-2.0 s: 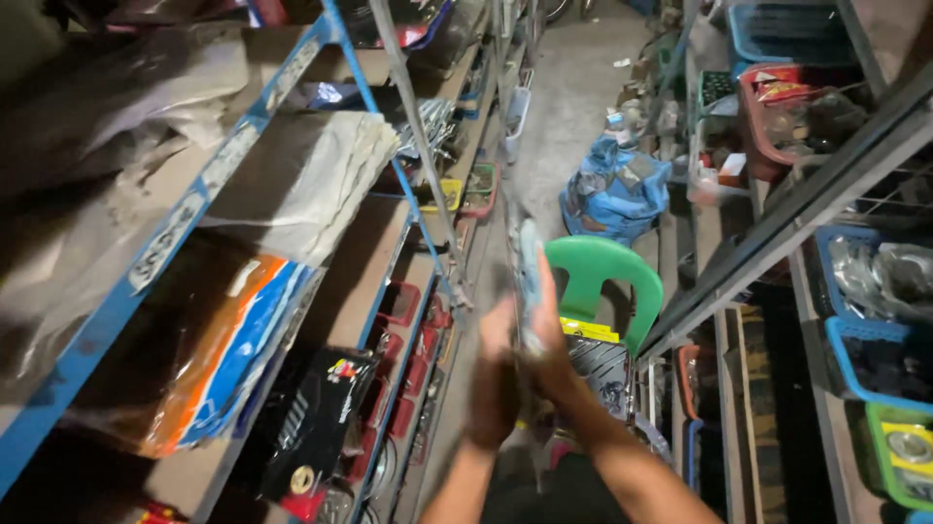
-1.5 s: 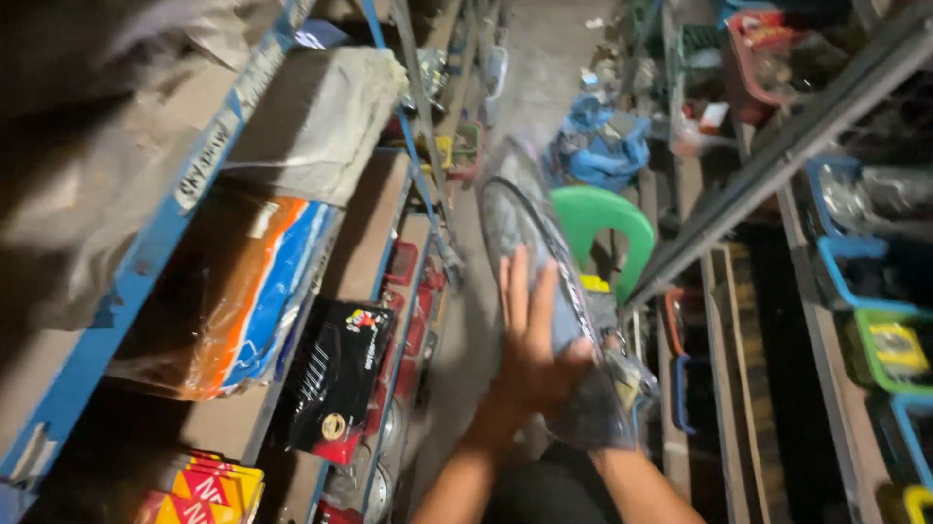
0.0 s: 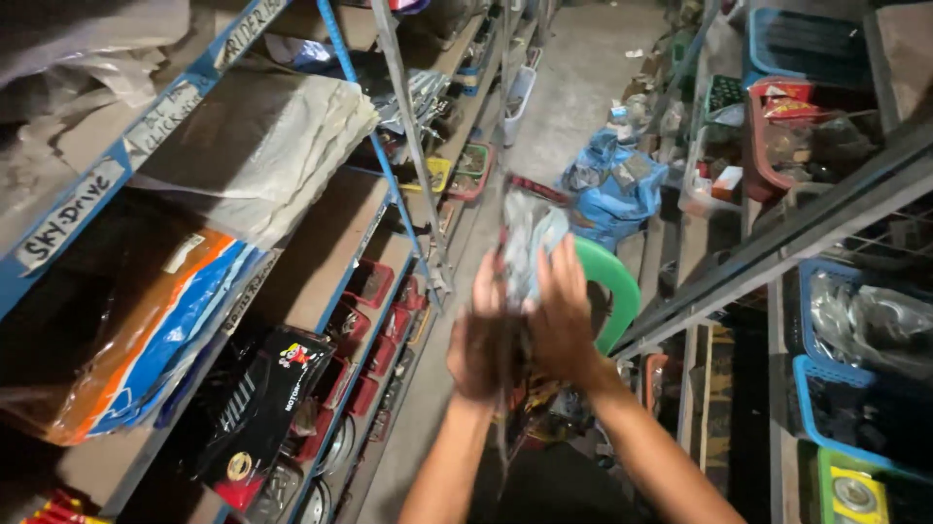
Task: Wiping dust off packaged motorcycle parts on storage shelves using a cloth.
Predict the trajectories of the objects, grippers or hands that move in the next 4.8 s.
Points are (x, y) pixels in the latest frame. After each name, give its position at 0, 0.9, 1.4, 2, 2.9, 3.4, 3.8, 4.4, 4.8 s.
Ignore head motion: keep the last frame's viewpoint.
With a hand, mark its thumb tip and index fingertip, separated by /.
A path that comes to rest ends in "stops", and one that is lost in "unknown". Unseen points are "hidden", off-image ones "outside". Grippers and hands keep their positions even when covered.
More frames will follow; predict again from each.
black and red plastic cable package: (513, 320) (435, 350) (413, 451) (484, 418) (552, 357) (505, 392) (461, 433) (460, 441) (537, 365)
light blue cloth: (536, 250) (383, 356) (440, 365) (515, 344) (574, 294) (509, 303) (504, 362) (494, 365) (573, 276)
left hand: (457, 308)/(489, 261) (366, 352)/(401, 327) (388, 429)/(424, 377) (483, 426)/(504, 344) (573, 328)/(565, 271) (486, 379)/(496, 335) (456, 478)/(464, 410) (436, 451)/(470, 372) (525, 369)/(541, 322)
right hand: (524, 304)/(535, 252) (381, 424)/(373, 369) (430, 399)/(406, 381) (500, 407)/(526, 348) (595, 435)/(657, 402) (533, 310)/(530, 312) (497, 399)/(511, 359) (491, 405)/(502, 346) (565, 322)/(579, 268)

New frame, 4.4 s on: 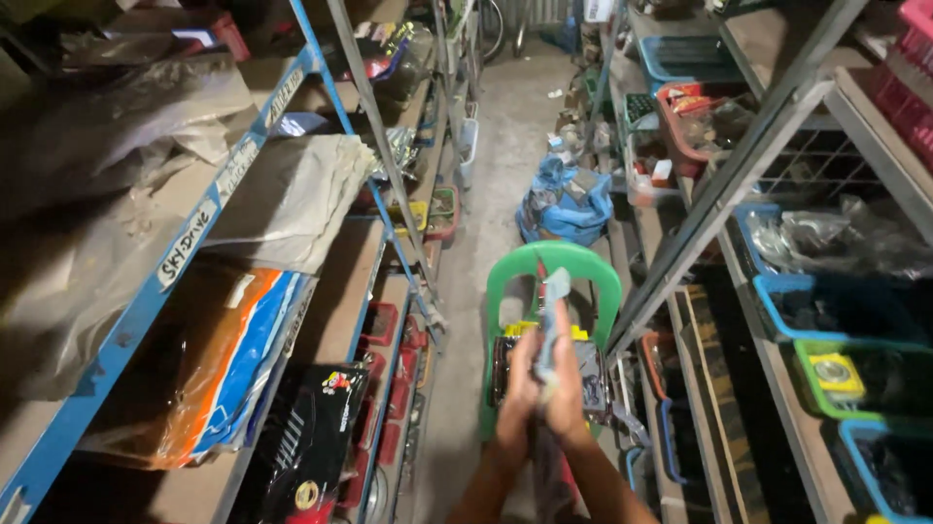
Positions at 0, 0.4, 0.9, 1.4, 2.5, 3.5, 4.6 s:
black and red plastic cable package: (544, 386) (586, 310) (603, 264) (574, 318) (548, 403) (589, 326) (525, 420)
light blue cloth: (553, 317) (594, 231) (603, 202) (577, 251) (554, 356) (615, 280) (543, 335)
left hand: (532, 387)/(533, 334) (578, 315)/(577, 280) (606, 284)/(606, 243) (569, 308)/(570, 274) (544, 391)/(545, 341) (592, 330)/(606, 311) (528, 427)/(530, 371)
right hand: (562, 345)/(554, 304) (599, 266)/(595, 227) (608, 235)/(606, 200) (581, 286)/(575, 252) (566, 393)/(567, 353) (616, 314)/(607, 291) (537, 365)/(540, 324)

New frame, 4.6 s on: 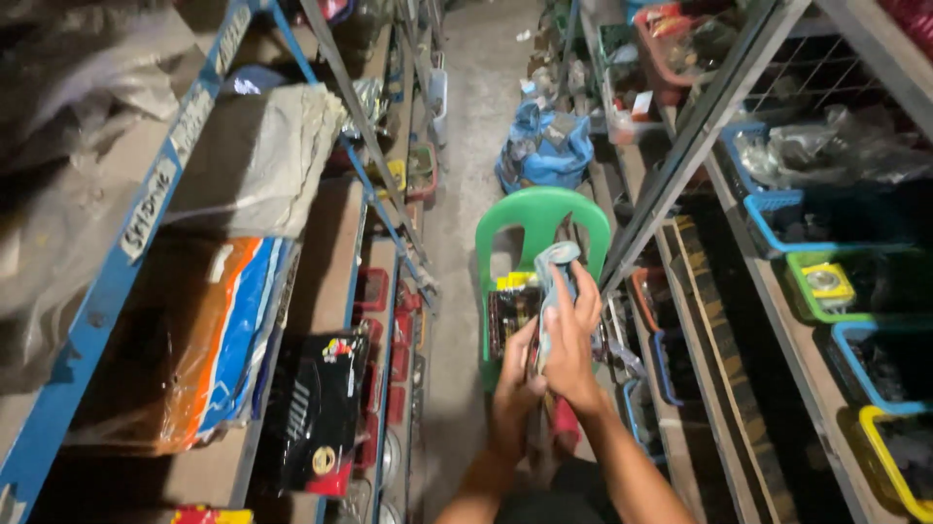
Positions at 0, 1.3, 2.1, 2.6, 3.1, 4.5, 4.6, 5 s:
black and red plastic cable package: (542, 371) (585, 236) (506, 295) (451, 341) (430, 337) (413, 438) (404, 454) (415, 502)
light blue cloth: (554, 284) (594, 201) (536, 239) (597, 254) (434, 313) (413, 410) (411, 420) (412, 475)
left hand: (547, 378)/(542, 322) (557, 234)/(572, 217) (494, 271)/(481, 303) (427, 357)/(433, 381) (418, 343)/(424, 310) (441, 461)/(376, 434) (426, 485)/(371, 446) outside/(380, 486)
right hand: (550, 316)/(549, 273) (595, 169)/(609, 181) (526, 212)/(544, 230) (633, 246)/(613, 241) (442, 359)/(433, 298) (437, 426)/(390, 404) (449, 466)/(388, 436) (441, 512)/(400, 481)

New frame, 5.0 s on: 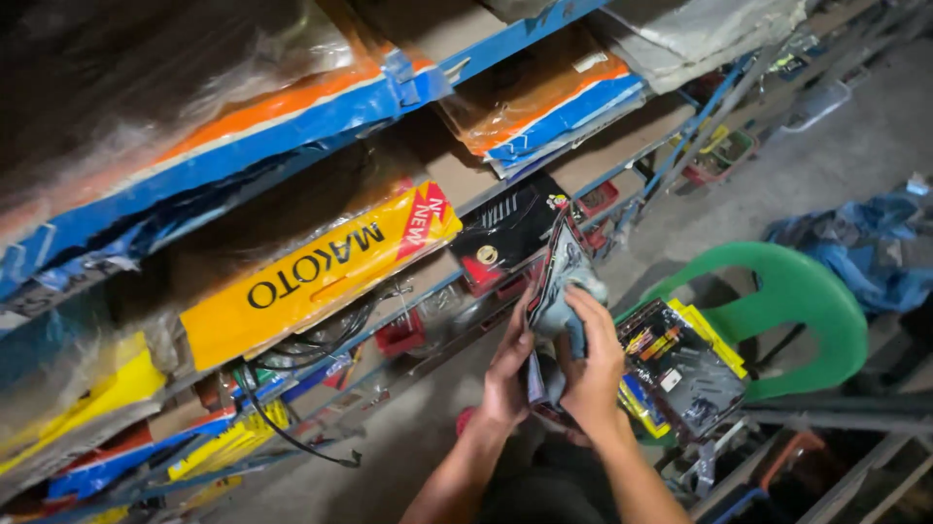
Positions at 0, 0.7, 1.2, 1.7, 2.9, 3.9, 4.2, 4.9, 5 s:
black and red plastic cable package: (551, 317) (542, 348) (592, 320) (652, 309) (555, 314) (579, 338) (609, 330) (671, 340) (665, 350)
light blue cloth: (569, 303) (566, 303) (606, 289) (648, 276) (557, 306) (609, 284) (615, 296) (665, 270) (660, 280)
left hand: (532, 341)/(537, 287) (520, 345)/(542, 290) (585, 309)/(587, 257) (658, 301)/(626, 242) (527, 281)/(544, 232) (560, 332)/(593, 285) (618, 327)/(616, 272) (690, 358)/(666, 293) (658, 349)/(643, 297)
right hand: (554, 341)/(563, 296) (554, 346)/(572, 300) (591, 360)/(601, 303) (667, 328)/(644, 276) (527, 386)/(539, 322) (588, 316)/(606, 276) (602, 348)/(602, 313) (664, 318)/(642, 279) (654, 333)/(630, 309)

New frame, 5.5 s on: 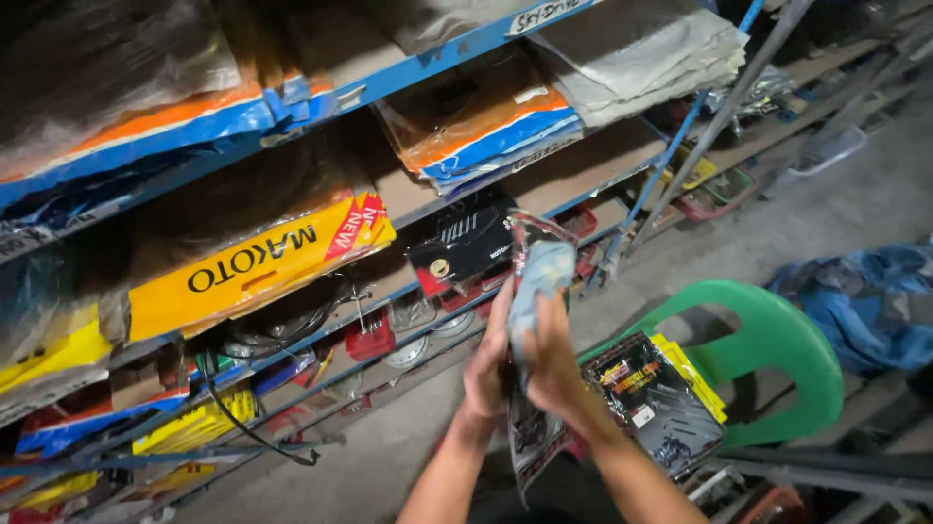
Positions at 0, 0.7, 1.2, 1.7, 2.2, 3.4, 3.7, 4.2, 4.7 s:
black and red plastic cable package: (534, 357) (527, 320) (494, 317) (548, 291) (567, 339) (495, 333) (485, 321) (504, 293) (565, 292)
light blue cloth: (539, 285) (498, 303) (500, 306) (528, 300) (556, 273) (497, 315) (492, 316) (496, 327) (566, 293)
left hand: (506, 340)/(516, 276) (461, 296)/(482, 301) (474, 321)/(492, 274) (502, 286)/(517, 243) (538, 305)/(533, 257) (466, 317)/(478, 307) (464, 335)/(479, 291) (478, 298)/(497, 265) (552, 293)/(550, 247)
right hand: (513, 333)/(516, 310) (481, 335)/(482, 310) (486, 360)/(500, 321) (538, 354)/(540, 319) (547, 320)/(540, 287) (487, 344)/(495, 308) (473, 341)/(498, 305) (494, 339)/(516, 296) (564, 318)/(568, 278)

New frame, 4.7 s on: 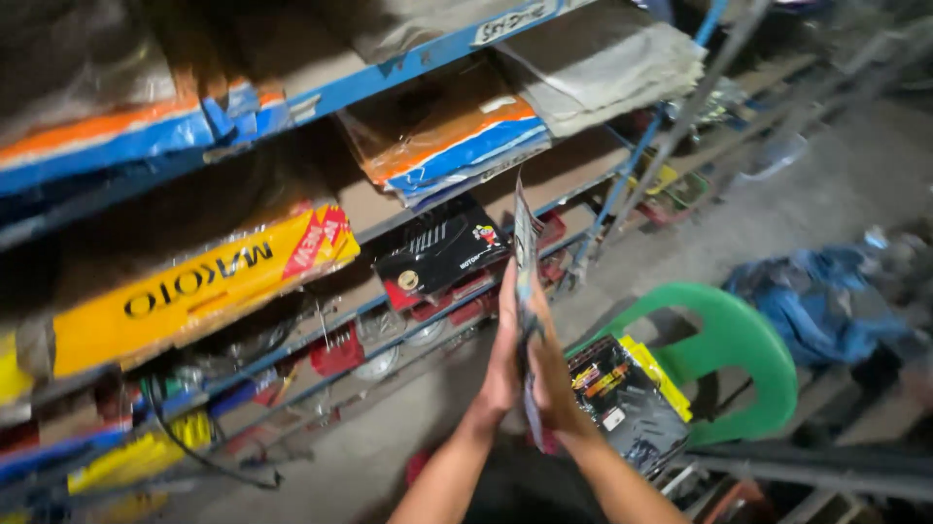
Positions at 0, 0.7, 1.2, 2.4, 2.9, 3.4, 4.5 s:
black and red plastic cable package: (526, 309) (532, 313) (521, 336) (463, 327) (511, 321) (544, 346) (416, 380)
light blue cloth: (528, 309) (523, 313) (510, 280) (437, 309) (511, 306) hidden (462, 305)
left hand: (511, 311)/(511, 260) (528, 324)/(511, 280) (486, 308)/(502, 271) (435, 353)/(453, 317) (496, 337)/(512, 299) (571, 347)/(566, 302) (433, 373)/(438, 356)
right hand: (526, 335)/(529, 293) (543, 352)/(522, 309) (524, 280)/(512, 236) (427, 353)/(430, 305) (519, 358)/(499, 309) (585, 346)/(557, 320) (454, 371)/(458, 341)

